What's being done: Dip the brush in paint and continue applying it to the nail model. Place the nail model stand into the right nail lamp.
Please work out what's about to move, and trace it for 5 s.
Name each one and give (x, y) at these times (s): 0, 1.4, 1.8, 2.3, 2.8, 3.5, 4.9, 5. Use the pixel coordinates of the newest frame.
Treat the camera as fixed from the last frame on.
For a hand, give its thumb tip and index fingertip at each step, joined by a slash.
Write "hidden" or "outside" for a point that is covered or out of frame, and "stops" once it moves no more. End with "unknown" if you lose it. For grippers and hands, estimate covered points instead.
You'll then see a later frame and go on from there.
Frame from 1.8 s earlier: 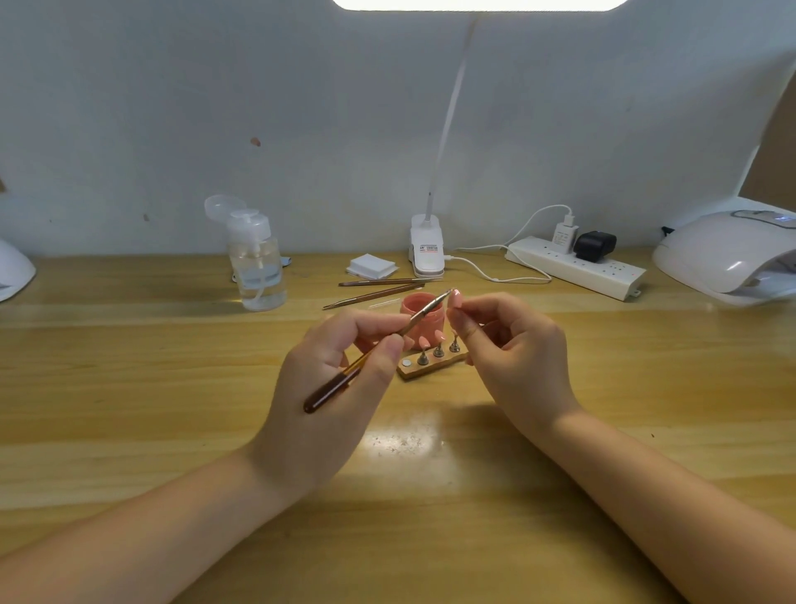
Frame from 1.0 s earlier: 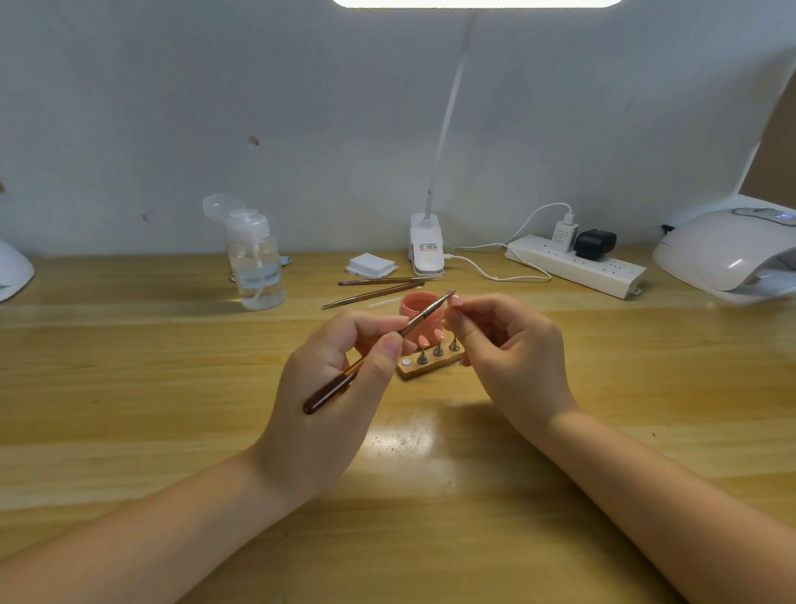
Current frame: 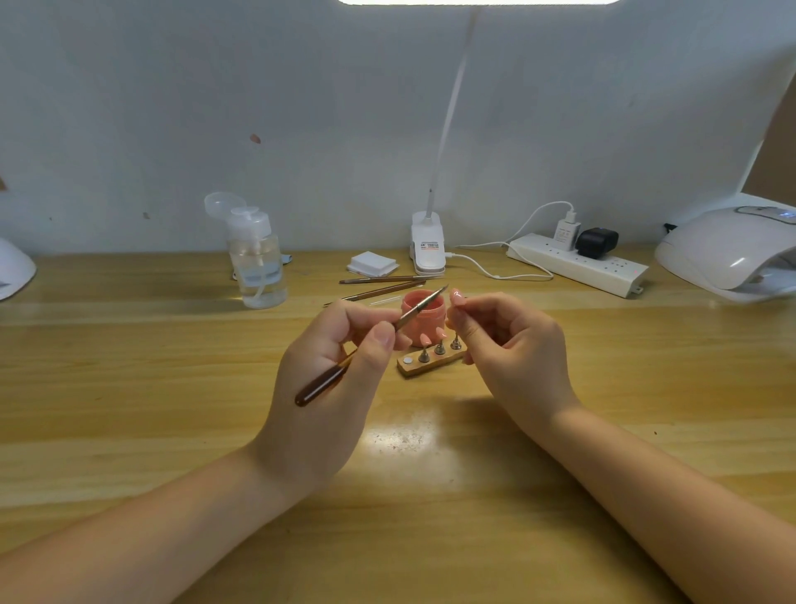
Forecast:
brown-handled nail brush: (372, 345) (319, 327) (319, 327) (313, 319) (482, 306) (604, 307) (575, 302) (578, 301)
wooden stand with pink nail tips: (439, 357) (439, 357) (442, 354) (426, 369) (694, 238) outside hidden hidden
pink nail tip on metal peg: (458, 301) (479, 329) (477, 330) (481, 362) (726, 255) hidden hidden hidden
left hand: (399, 325)/(410, 324) (324, 308)/(342, 305) (323, 310)/(340, 307) (313, 303)/(332, 301) (485, 295)/(510, 302) (612, 292)/(629, 290) (581, 288)/(594, 281) (584, 286)/(595, 280)
right hand: (452, 317)/(449, 302) (488, 332)/(511, 352) (484, 340)/(478, 324) (475, 378)/(480, 368) (711, 282)/(733, 289) outside (767, 219)/(757, 215) (768, 220)/(757, 220)

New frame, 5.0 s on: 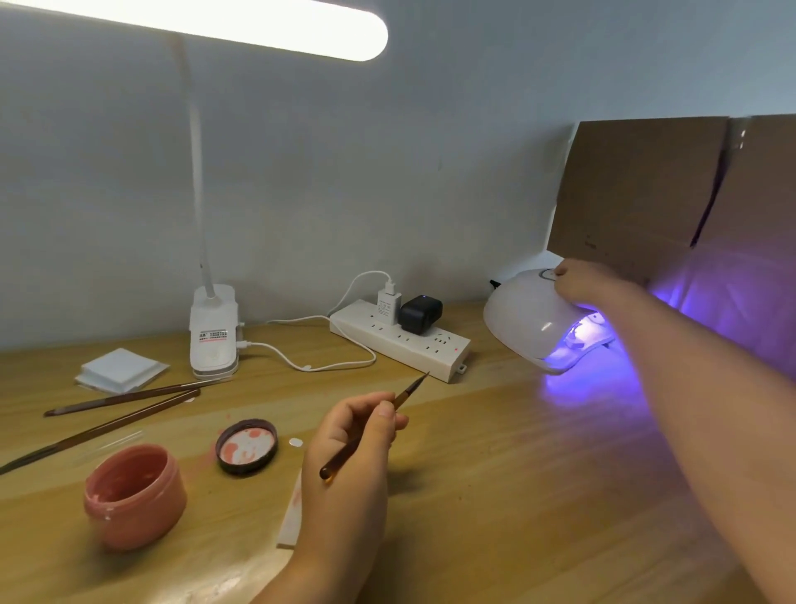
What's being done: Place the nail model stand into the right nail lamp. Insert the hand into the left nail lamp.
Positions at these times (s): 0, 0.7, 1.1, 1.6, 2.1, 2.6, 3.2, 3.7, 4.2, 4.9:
brown-handled nail brush: (376, 425) (316, 459) outside outside outside outside outside (258, 436) (74, 567) outside
small clear nail tip on metal peg: hidden hidden hidden hidden hidden hidden hidden (116, 449) (169, 558) (138, 586)
clear nail tip on metal peg: hidden hidden hidden hidden hidden hidden hidden (20, 500) (95, 595) outside
left hand: (383, 402)/(394, 394) (354, 430)/(335, 431) outside outside outside unknown
right hand: (567, 283)/(560, 280) (350, 457)/(272, 404) outside outside outside outside outside (285, 461)/(224, 404) (166, 570)/outside (151, 561)/(167, 520)

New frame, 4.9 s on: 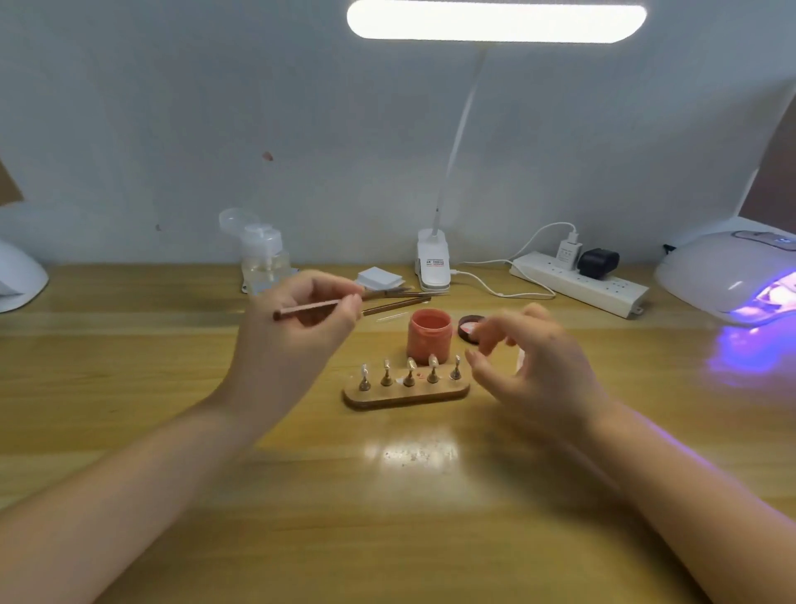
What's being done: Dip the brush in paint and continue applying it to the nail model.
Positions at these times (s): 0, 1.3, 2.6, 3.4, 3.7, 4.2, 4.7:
brown-handled nail brush: (342, 301) (359, 282) (384, 383) (375, 398) (379, 393) (381, 384) (376, 397)
small clear nail tip on metal peg: (456, 367) (451, 364) (454, 340) stops
left hand: (358, 298)/(365, 295) (360, 274)/(364, 283) (405, 371)/(423, 348) (397, 374)/(416, 364) (399, 373)/(419, 364) (401, 367)/(422, 350) (398, 375)/(418, 365)
right hand: (465, 354)/(469, 338) (436, 380)/(442, 357) (456, 350)/(452, 339) (454, 350)/(451, 339) stops

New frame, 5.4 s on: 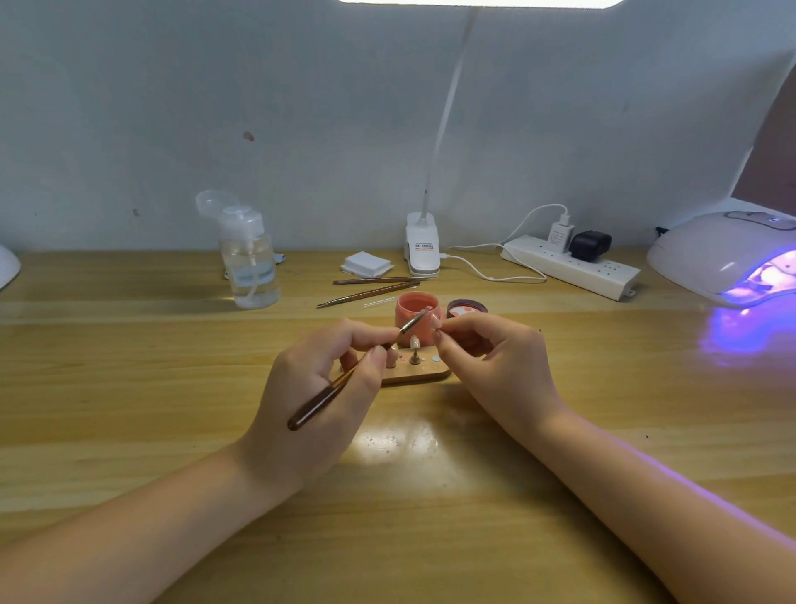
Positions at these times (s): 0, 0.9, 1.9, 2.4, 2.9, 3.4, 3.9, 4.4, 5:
brown-handled nail brush: (362, 367) (351, 347) (345, 266) (334, 313) (359, 362) (369, 363) (365, 358) (362, 371) (350, 336)
left hand: (385, 348)/(408, 335) (381, 325)/(399, 321) (349, 269)/(366, 275) (353, 291)/(376, 287) (380, 341)/(400, 334) (390, 345)/(409, 333) (388, 340)/(408, 325) (384, 347)/(405, 339) (378, 313)/(398, 317)

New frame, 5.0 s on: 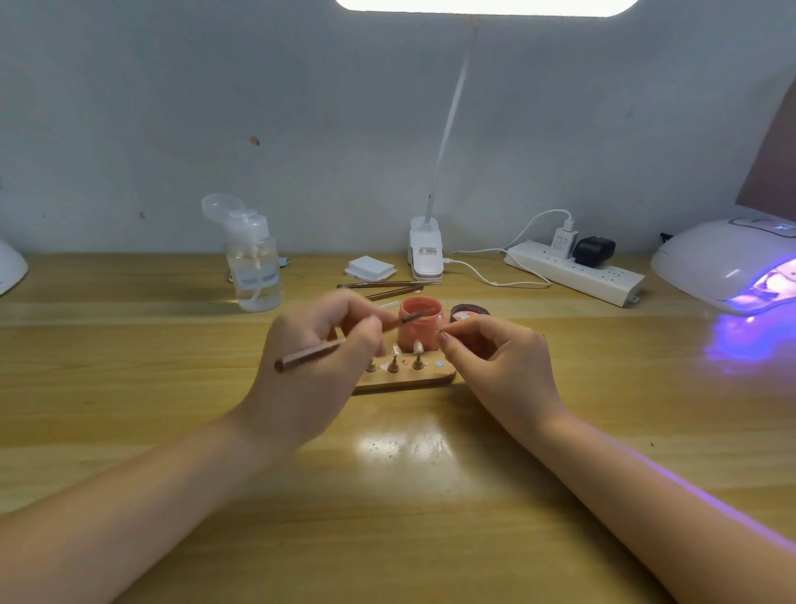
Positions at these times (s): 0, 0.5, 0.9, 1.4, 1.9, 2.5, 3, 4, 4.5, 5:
brown-handled nail brush: (354, 340) (408, 270) (356, 265) (337, 306) (360, 370) (367, 377) (367, 361) (315, 334) (301, 338) (308, 344)
small clear nail tip on metal peg: (440, 330) (441, 329) (440, 329) (441, 330) (443, 332) (442, 331) (441, 331) (457, 326) (439, 354) (446, 354)
left hand: (383, 317)/(402, 321) (416, 280)/(420, 289) (359, 264)/(376, 278) (356, 287)/(374, 288) (383, 348)/(402, 346) (393, 357)/(410, 350) (393, 344)/(411, 334) (326, 311)/(352, 313) (309, 320)/(329, 317) (318, 325)/(336, 321)
right hand: (442, 338)/(437, 332) (444, 340)/(440, 337) (443, 340)/(438, 336) (442, 338)/(439, 337) (443, 338)/(440, 335) (442, 340)/(438, 332) (442, 341)/(438, 334) (456, 332)/(454, 335) (434, 351)/(444, 364) (442, 350)/(451, 356)

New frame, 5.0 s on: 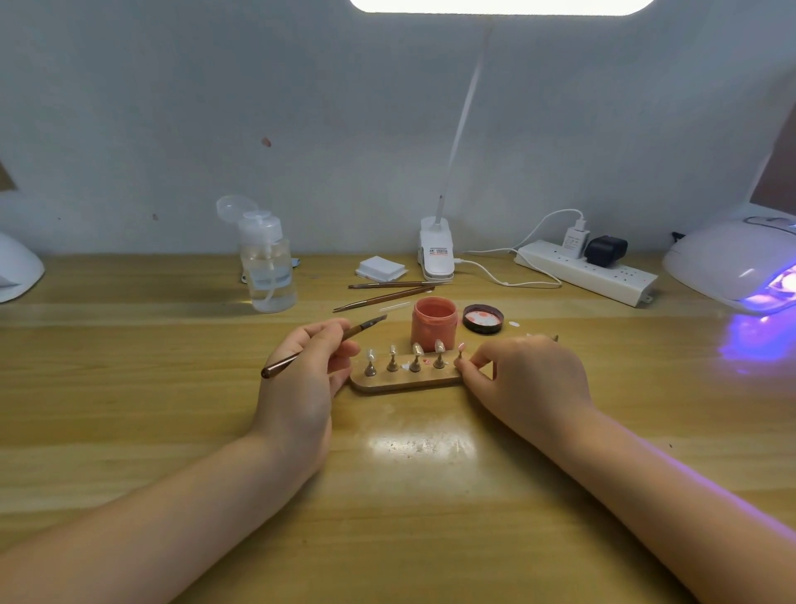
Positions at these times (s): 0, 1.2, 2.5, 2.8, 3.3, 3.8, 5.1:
brown-handled nail brush: (325, 345) (366, 285) (346, 302) (381, 370) (380, 370) (370, 370) (364, 377)
wooden stand with clear nail tips: (412, 375) (429, 375) stops
clear nail tip on metal peg: (439, 355) (456, 359) (447, 331) stops
left hand: (334, 326)/(353, 323) (374, 273)/(392, 285) (360, 287)/(377, 282) (406, 352)/(426, 334) (403, 352)/(423, 342) (391, 349)/(413, 346) (390, 351)/(410, 347)
right hand: (456, 351)/(464, 357) (452, 358)/(456, 359) (447, 344)/(445, 338) (451, 343)/(449, 329) stops

